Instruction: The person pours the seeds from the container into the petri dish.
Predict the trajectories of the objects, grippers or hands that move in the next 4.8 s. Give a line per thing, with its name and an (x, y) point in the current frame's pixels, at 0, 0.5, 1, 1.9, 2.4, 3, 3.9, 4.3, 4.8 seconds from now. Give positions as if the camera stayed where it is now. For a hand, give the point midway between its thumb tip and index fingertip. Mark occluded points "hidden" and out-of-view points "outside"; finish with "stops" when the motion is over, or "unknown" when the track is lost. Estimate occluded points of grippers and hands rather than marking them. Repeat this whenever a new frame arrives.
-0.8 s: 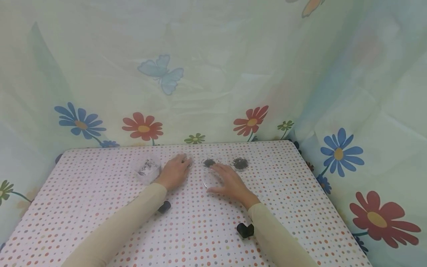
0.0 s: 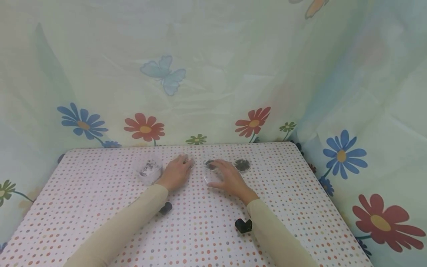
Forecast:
clear petri dish lid: (214, 174) (214, 172) (213, 170) (212, 166) (211, 164) stops
right hand: (219, 174) (219, 172) (219, 170) (217, 166) (216, 164) stops

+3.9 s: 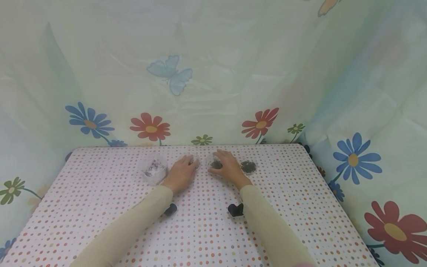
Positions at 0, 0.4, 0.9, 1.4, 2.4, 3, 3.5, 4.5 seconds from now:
right hand: (220, 162) (221, 161) (221, 162) (221, 162) (228, 161) (236, 161) (243, 164) (251, 171)

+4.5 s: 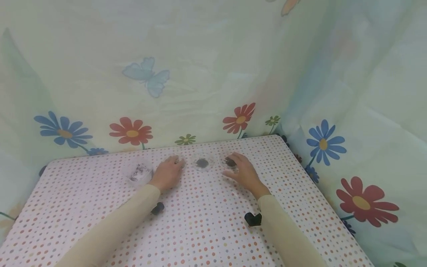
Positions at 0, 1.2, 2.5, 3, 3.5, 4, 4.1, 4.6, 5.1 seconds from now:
clear petri dish lid: hidden (240, 181) (241, 184) (239, 181) (238, 178) (237, 175) (236, 174) (235, 171) (235, 169)
right hand: (235, 165) (240, 178) (242, 186) (241, 184) (240, 179) (240, 177) (240, 176) (238, 173) (236, 170)

